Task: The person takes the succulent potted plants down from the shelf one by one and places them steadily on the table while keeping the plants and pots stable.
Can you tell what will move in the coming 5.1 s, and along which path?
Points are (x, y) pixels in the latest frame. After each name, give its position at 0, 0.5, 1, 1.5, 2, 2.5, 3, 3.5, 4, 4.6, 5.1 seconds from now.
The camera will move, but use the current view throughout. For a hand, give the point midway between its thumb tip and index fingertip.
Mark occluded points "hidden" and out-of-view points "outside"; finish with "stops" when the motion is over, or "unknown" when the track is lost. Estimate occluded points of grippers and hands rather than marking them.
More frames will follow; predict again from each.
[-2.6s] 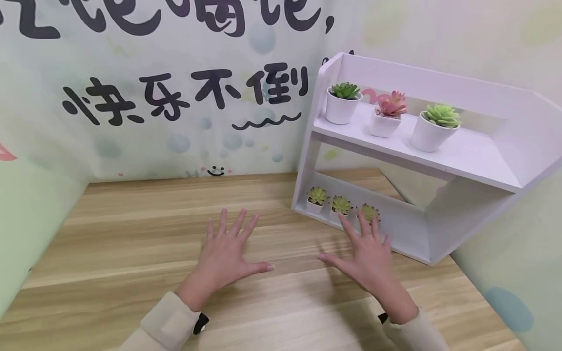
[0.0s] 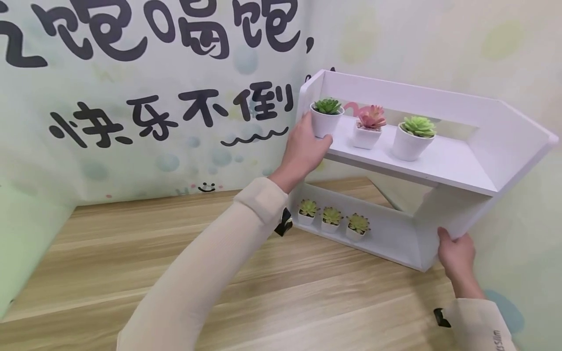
dark green succulent in round white pot: (326, 117) (327, 115) (327, 113) (327, 113) (322, 137) (290, 190) (242, 229) (223, 248) (210, 248) stops
left hand: (320, 124) (320, 121) (328, 123) (325, 123) (320, 144) (287, 193) (243, 231) (221, 247) (207, 249) (209, 228) (275, 192)

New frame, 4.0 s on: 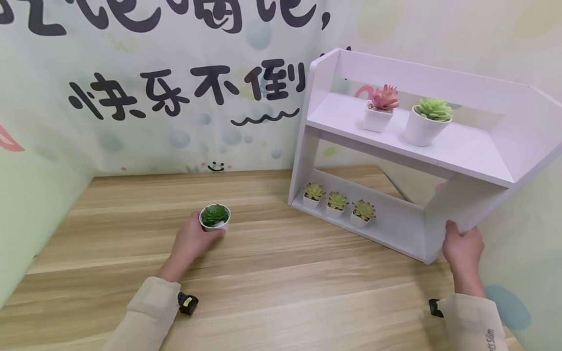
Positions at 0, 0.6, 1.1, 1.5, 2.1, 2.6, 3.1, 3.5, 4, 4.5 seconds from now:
pink succulent in square white pot: (380, 108) (380, 108) (380, 108) (380, 108) (380, 108) (382, 106) (382, 104) (380, 104) (361, 104) (319, 141)
left hand: (213, 223) (216, 203) (280, 170) (318, 150) (358, 127) (371, 112) (378, 110) (376, 111) (359, 113) (318, 145)

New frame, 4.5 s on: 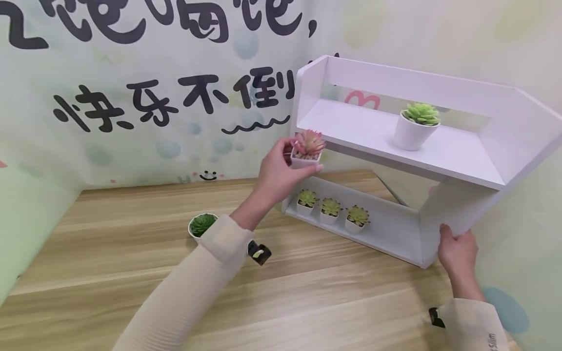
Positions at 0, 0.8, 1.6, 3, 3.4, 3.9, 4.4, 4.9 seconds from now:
pink succulent in square white pot: (307, 149) (268, 201) (248, 217) (235, 217) stops
left hand: (308, 152) (272, 202) (249, 219) (249, 199) (302, 183) (360, 167) (384, 133) (407, 133)

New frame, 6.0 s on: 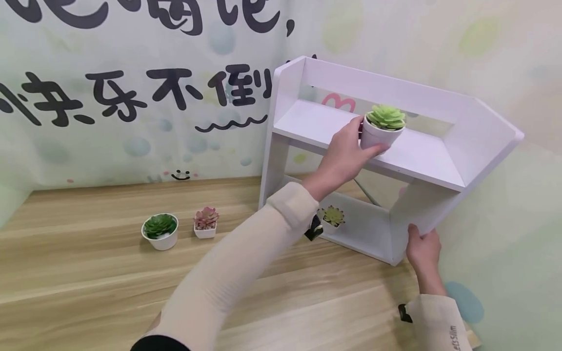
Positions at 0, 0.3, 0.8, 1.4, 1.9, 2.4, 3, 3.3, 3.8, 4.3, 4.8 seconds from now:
light green succulent in round white pot: (383, 128) (372, 139) (326, 164) (275, 190) (257, 203) (247, 208) (245, 212) stops
left hand: (377, 134) (364, 143) (323, 169) (274, 192) (257, 206) (245, 211) (241, 216) (241, 214) (249, 202) (270, 200) (283, 201)

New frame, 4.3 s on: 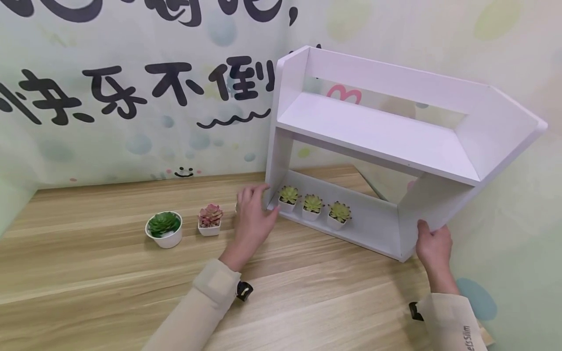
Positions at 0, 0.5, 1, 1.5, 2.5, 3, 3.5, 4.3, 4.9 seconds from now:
yellow-green succulent in small square white pot: (288, 199) (288, 199) (289, 197) (290, 197) (290, 198) (294, 197) (290, 201) (236, 227) (186, 252)
left hand: (274, 197) (288, 198) (287, 195) (288, 193) (289, 199) (292, 197) (291, 201) (239, 227) (190, 249)

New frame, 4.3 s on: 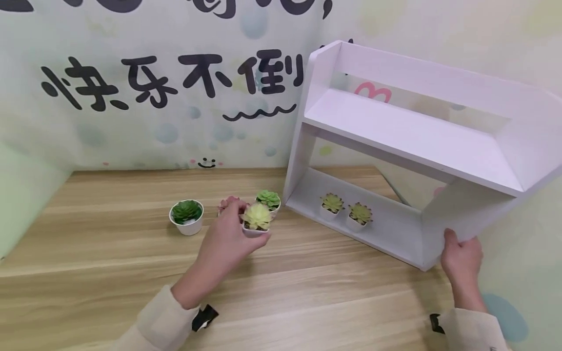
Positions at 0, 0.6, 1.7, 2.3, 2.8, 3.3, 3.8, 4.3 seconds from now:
yellow-green succulent in small square white pot: (256, 219) (208, 240) (184, 250) stops
left hand: (259, 220) (210, 237) (187, 248) (224, 232) (295, 222) (320, 210) (326, 204) (329, 204)

